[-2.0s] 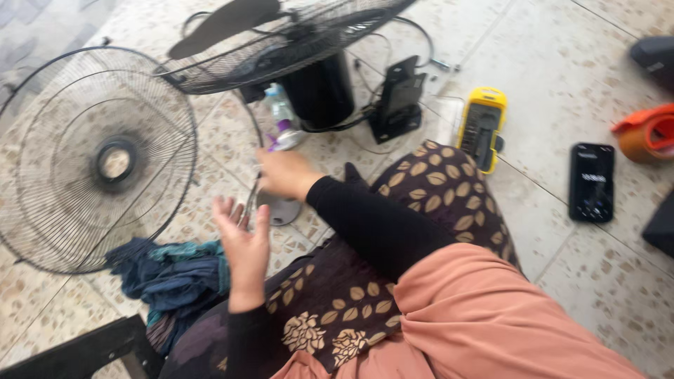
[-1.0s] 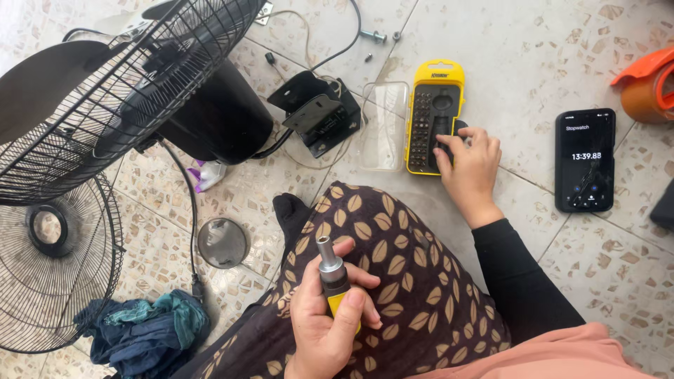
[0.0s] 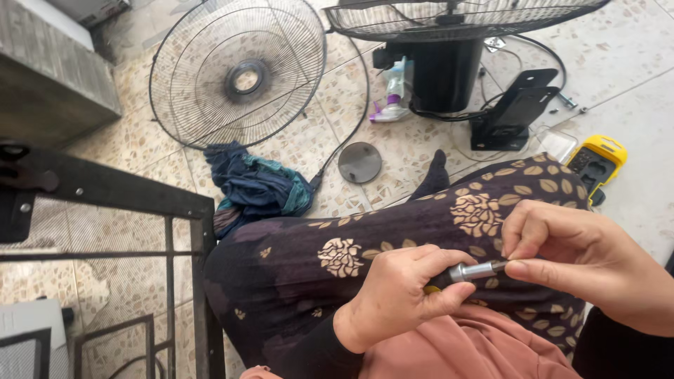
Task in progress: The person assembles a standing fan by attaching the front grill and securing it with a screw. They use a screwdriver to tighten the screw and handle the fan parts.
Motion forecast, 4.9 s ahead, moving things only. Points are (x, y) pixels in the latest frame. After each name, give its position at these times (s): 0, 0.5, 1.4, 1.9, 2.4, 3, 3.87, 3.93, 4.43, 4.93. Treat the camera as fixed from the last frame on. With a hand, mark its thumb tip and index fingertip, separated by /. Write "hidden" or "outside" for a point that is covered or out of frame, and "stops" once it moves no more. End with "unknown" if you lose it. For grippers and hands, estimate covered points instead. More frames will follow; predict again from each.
yellow and black screwdriver: (448, 277) (392, 277) (396, 261) (388, 140) (499, 75) (485, 84) (490, 86) (482, 88) (463, 74) (469, 73)
black fan head with blades and rear grill: (448, 37) (448, 37) (448, 37) (448, 37) (448, 37) (435, 50) (425, 65) (425, 65) (419, 75) (419, 65)
small metal screwdriver bit: (501, 265) (438, 260) (430, 235) (331, 159) (490, 121) (466, 123) (463, 127) (453, 127) hidden hidden
left hand: (471, 291)/(468, 261) (410, 283)/(415, 265) (412, 265)/(420, 254) (364, 162)/(356, 132) (386, 77)/(360, 65) (390, 92)/(392, 90) (384, 104)/(389, 103) (383, 105)/(390, 103) (372, 108)/(387, 104) (380, 125)/(391, 121)
right hand: (517, 268)/(530, 260) (452, 262)/(458, 260) (442, 235)/(439, 234) (401, 143)/(394, 127) (488, 42)/(486, 54) (483, 53)/(489, 48) (494, 53)/(496, 53) (488, 60)/(489, 63) (464, 74)/(463, 69) unknown

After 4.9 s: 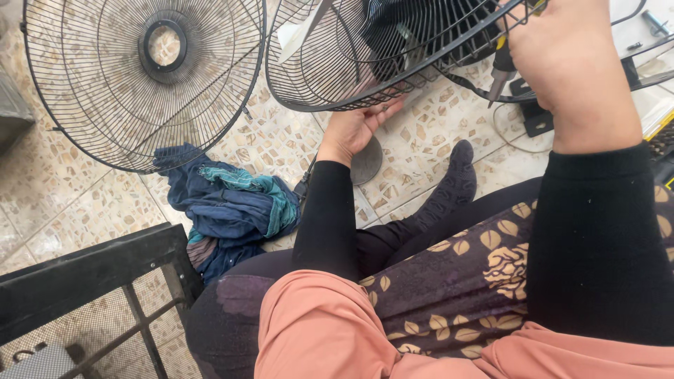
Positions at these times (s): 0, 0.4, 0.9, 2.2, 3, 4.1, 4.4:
yellow and black screwdriver: (510, 28) (520, 31) (513, 32) (533, 88) (523, 75) (534, 226) (509, 241)
black fan head with blades and rear grill: (425, 28) (425, 23) (420, 28) outside stops
left hand: (370, 92)/(384, 81) (376, 113)/(382, 96) (372, 102)/(380, 95) (480, 115)/(473, 74) (490, 160)/(485, 102) (515, 239)/(543, 279) (500, 257)/(521, 288)

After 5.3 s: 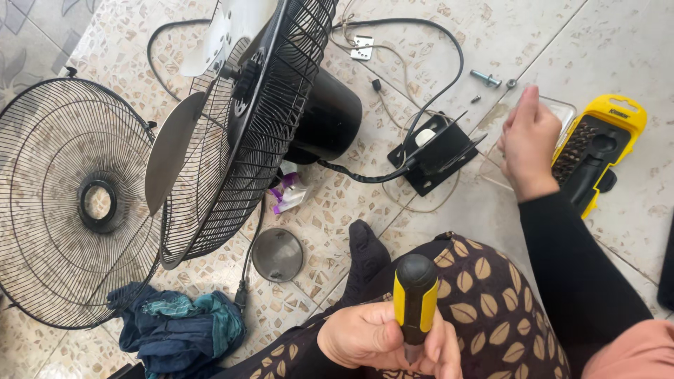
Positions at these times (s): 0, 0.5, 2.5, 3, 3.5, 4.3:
black fan head with blades and rear grill: (272, 111) (272, 111) (247, 176) (261, 167) (287, 148) (268, 157)
left hand: (390, 326)/(417, 357) (382, 315)/(411, 348) (279, 175)/(275, 158) (240, 173)/(263, 157) (268, 167)/(238, 155) (277, 162)/(245, 155)
right hand: (533, 91)/(513, 124) (579, 87)/(548, 112) (310, 143)/(309, 149) unknown

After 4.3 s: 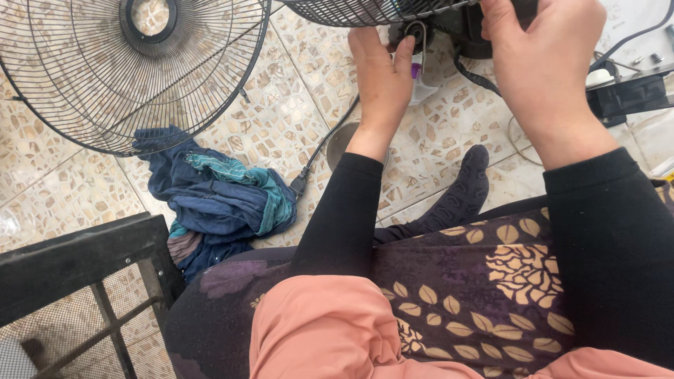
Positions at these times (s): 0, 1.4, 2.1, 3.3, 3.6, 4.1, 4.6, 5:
yellow and black screwdriver: hidden (487, 8) (494, 2) outside outside (481, 2) outside (466, 34)
black fan head with blades and rear grill: (448, 13) (425, 15) (428, 12) outside outside (427, 2) (420, 10) (429, 15)
left hand: (410, 38)/(376, 12) (408, 40)/(371, 8) (410, 40)/(372, 8) (405, 39)/(383, 16) (407, 41)/(390, 19) (410, 41)/(392, 20) (415, 27)/outside (416, 23)/(406, 14)
right hand: outside/(488, 8) outside/(485, 12) (476, 8)/(496, 9) (455, 12)/outside (469, 1)/(479, 17) (481, 16)/outside outside (473, 17)/(477, 7)

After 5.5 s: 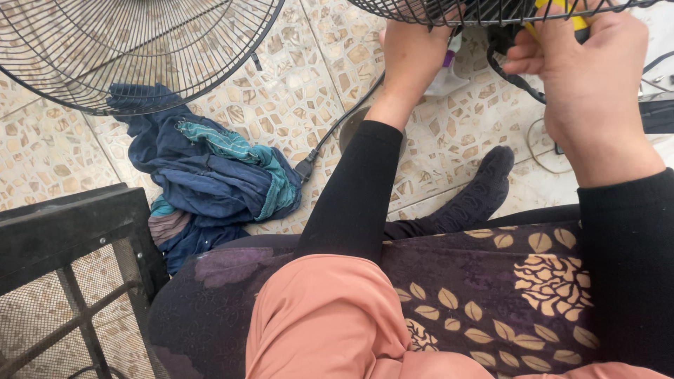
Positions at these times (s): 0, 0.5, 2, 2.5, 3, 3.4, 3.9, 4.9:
yellow and black screwdriver: (558, 15) (553, 26) (560, 37) (546, 47) (544, 36) (534, 37) (538, 38) (547, 40)
black fan head with blades and rear grill: (484, 11) (481, 15) (478, 33) (474, 31) (473, 31) (471, 30) (467, 29) (471, 25)
left hand: (457, 12)/(447, 5) (456, 12)/(445, 7) (460, 22)/(447, 25) (457, 22)/(448, 24) (455, 21)/(446, 20) (459, 20)/(450, 21) (455, 18)/(447, 20) (458, 17)/(445, 11)
right hand: (545, 3)/(528, 14) (548, 5)/(533, 22) (537, 17)/(551, 35) (538, 8)/(541, 13) (519, 44)/(530, 35) (528, 19)/(535, 23) unknown

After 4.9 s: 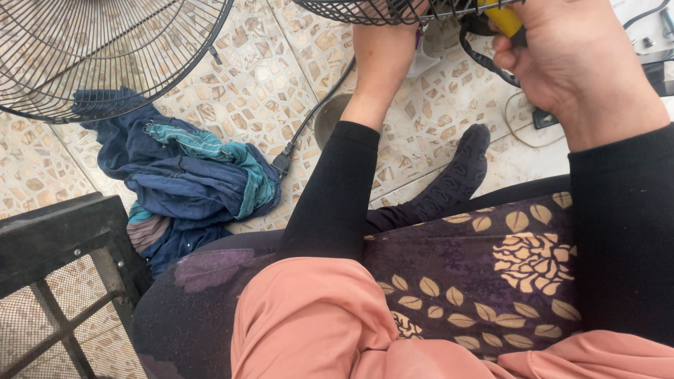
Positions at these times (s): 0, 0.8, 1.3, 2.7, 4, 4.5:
yellow and black screwdriver: (503, 19) (504, 13) (503, 13) (510, 8) (516, 3) outside
left hand: (423, 1)/outside outside/(417, 0) outside (424, 1)/(414, 1) (407, 6)/(406, 9) (408, 5)/outside
right hand: outside outside outside (477, 0)/(479, 5) outside/(484, 4) outside

